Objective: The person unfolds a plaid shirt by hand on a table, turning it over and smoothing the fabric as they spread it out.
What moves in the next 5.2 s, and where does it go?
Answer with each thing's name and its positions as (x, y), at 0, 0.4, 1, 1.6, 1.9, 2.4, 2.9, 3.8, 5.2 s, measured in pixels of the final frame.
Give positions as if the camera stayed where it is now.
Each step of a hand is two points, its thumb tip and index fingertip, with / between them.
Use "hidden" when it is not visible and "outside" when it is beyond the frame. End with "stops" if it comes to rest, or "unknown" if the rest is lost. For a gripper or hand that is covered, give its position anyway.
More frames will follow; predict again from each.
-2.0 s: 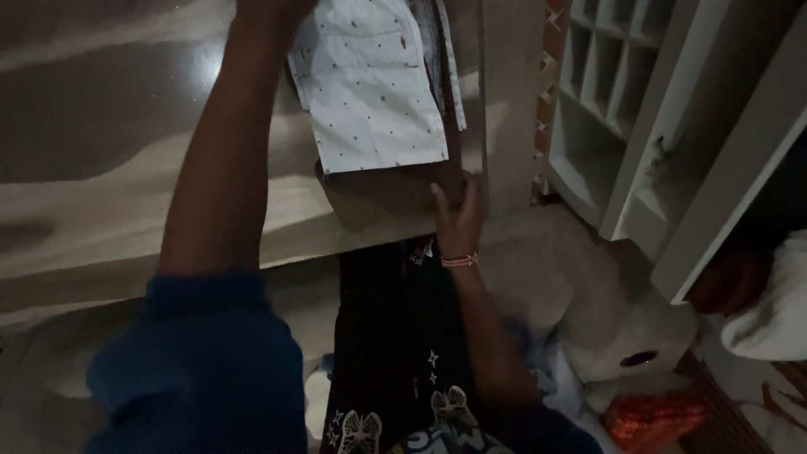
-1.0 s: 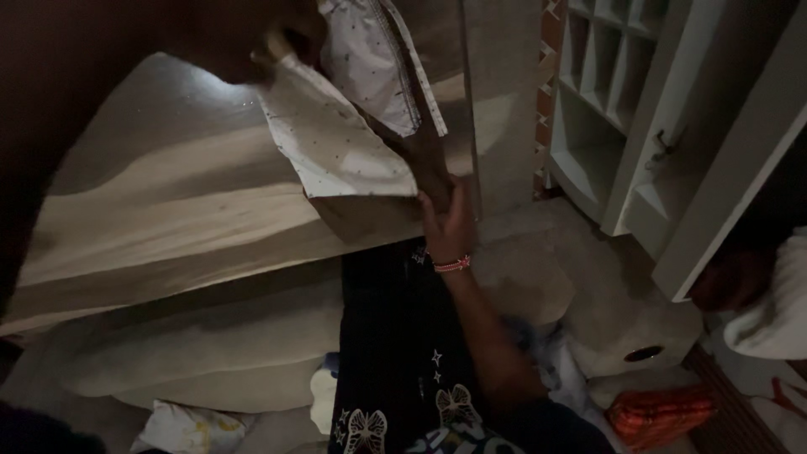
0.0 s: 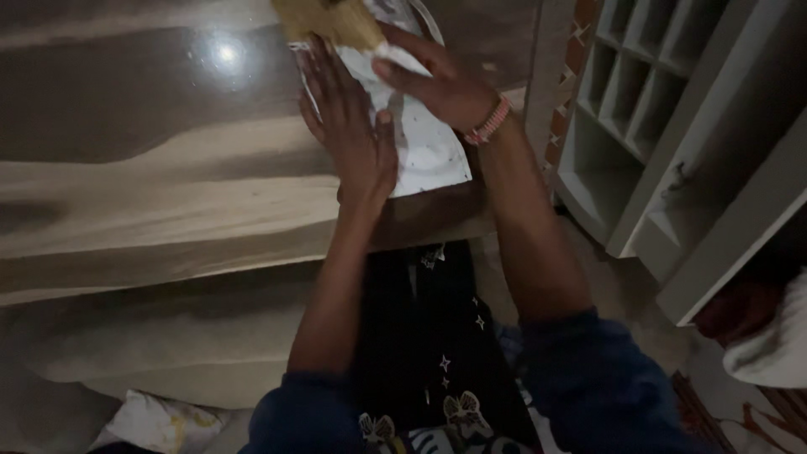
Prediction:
brown trousers with white patterned lining: (401, 132) (395, 136) (405, 144) (407, 149) (404, 147) (401, 158) (402, 141) (414, 117) outside
left hand: (391, 98)/(333, 45) (388, 74)/(345, 32) (390, 79)/(343, 36) (368, 242)/(387, 197) (371, 196)/(385, 173) (358, 174)/(338, 147) (344, 165)/(325, 144) (369, 90)/(344, 69) outside
right hand: (388, 74)/(382, 26) (379, 99)/(384, 52) unknown

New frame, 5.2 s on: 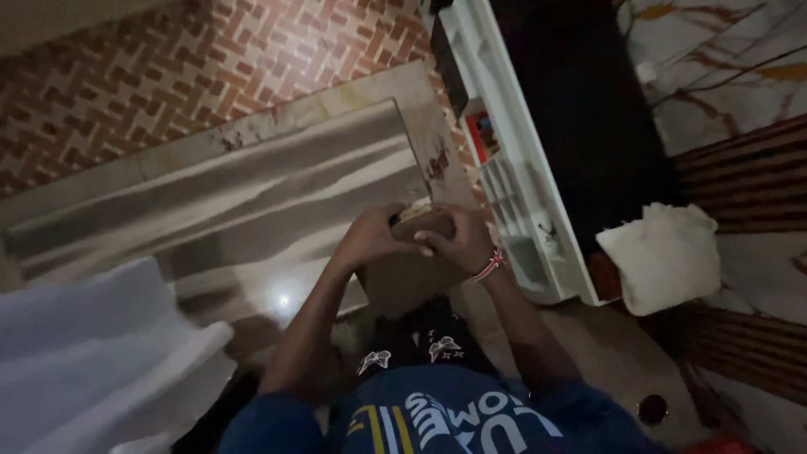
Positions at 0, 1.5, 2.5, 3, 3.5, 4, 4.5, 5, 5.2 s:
brown trousers with white patterned lining: (410, 262) (534, 121) (477, 10) outside outside outside outside outside outside
left hand: (423, 251)/(410, 210) (500, 115)/(486, 112) outside outside outside outside outside outside outside
right hand: (420, 231)/(435, 203) (622, 89)/(595, 81) outside outside outside outside outside outside outside

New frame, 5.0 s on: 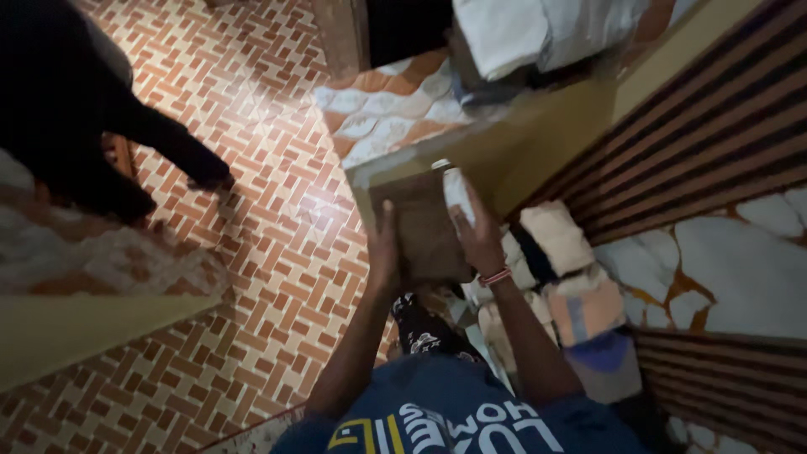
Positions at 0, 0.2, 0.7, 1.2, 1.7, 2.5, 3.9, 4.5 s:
brown trousers with white patterned lining: (422, 227) (467, 162) (583, 7) outside outside outside outside outside
left hand: (386, 207)/(383, 202) (441, 140)/(431, 132) outside outside outside outside outside outside
right hand: (456, 208)/(466, 182) (501, 148)/(512, 132) (604, 45)/(611, 57) (609, 27)/(620, 50) (606, 20)/(608, 39) outside (604, 46)/(594, 49) outside

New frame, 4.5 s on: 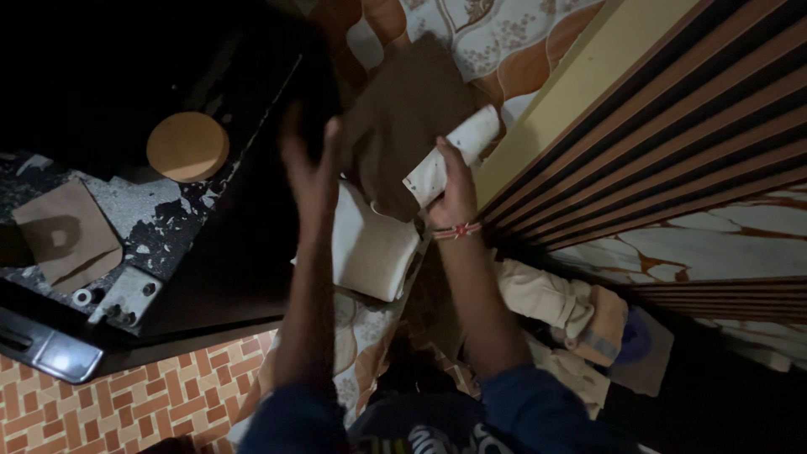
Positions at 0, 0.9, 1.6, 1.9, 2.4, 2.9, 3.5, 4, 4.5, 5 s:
brown trousers with white patterned lining: (410, 126) (410, 124) (415, 132) (410, 139) (417, 141) (420, 144) (407, 139) (408, 133) (399, 114) (366, 201)
left hand: (348, 137)/(310, 113) (382, 156)/(352, 108) (421, 144)/(418, 98) (418, 149)/(418, 105) (434, 151)/(425, 101) (434, 162)/(423, 112) (387, 131)/(362, 93) (356, 121)/(340, 114) (339, 224)/(372, 205) (312, 269)/(334, 218)
right hand: (443, 144)/(437, 140) (452, 152)/(458, 141) (449, 150)/(436, 155) (441, 159)/(454, 167) (471, 157)/(488, 152) (461, 173)/(476, 175) (446, 159)/(436, 169) (451, 154)/(443, 151) (464, 188)/(458, 150) (439, 258)/(424, 236)

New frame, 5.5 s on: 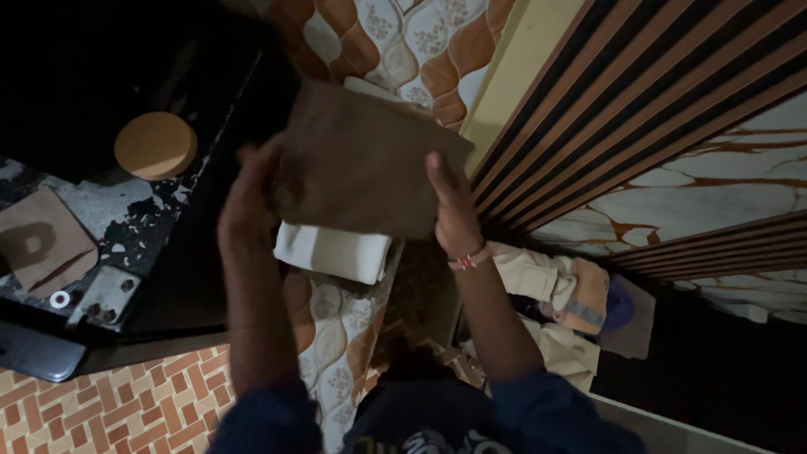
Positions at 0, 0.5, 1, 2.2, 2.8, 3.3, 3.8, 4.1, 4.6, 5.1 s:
brown trousers with white patterned lining: (366, 161) (342, 226) (335, 237) (331, 229) (306, 200) (306, 200) hidden hidden hidden hidden
left hand: (252, 156)/(301, 138) (307, 184)/(299, 196) (304, 191)/(284, 191) (346, 190)/(331, 142) (518, 270)/(519, 235) (640, 379)/(666, 374) (784, 451)/outside outside outside outside
right hand: (439, 161)/(417, 148) (388, 224)/(397, 199) (376, 214)/(401, 194) (371, 232)/(380, 187) (592, 291)/(540, 256) outside/(713, 409) outside outside outside outside

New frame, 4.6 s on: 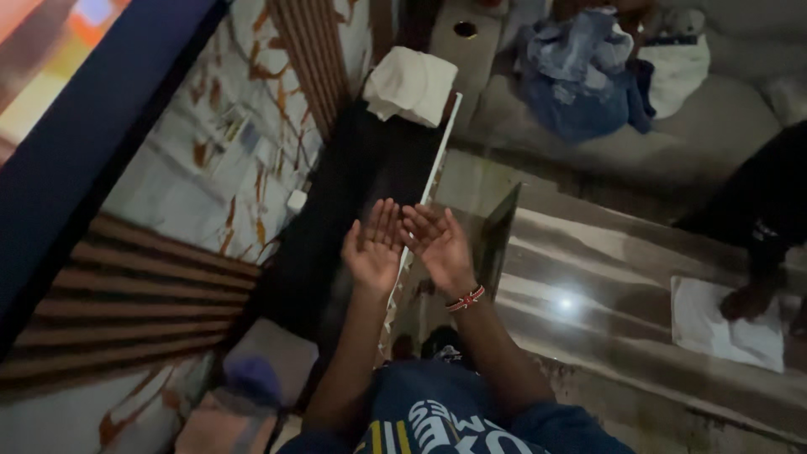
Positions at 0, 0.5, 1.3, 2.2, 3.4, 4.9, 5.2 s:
light blue denim garment: (574, 53) (574, 53) (574, 53) (574, 53) (577, 54) (622, 43) (653, 50)
rust-brown garment: (612, 10) (612, 10) (612, 10) (612, 10) outside outside outside
left hand: (355, 222)/(380, 202) (429, 130)/(450, 120) (525, 22)/(545, 24) outside (585, 28)/(565, 31) (665, 23)/(651, 25) (655, 35)/(630, 22)
right hand: (449, 209)/(418, 207) (506, 132)/(483, 131) (589, 39)/(570, 37) outside (643, 7)/(643, 20) (698, 10)/(687, 17) (721, 16)/(719, 18)

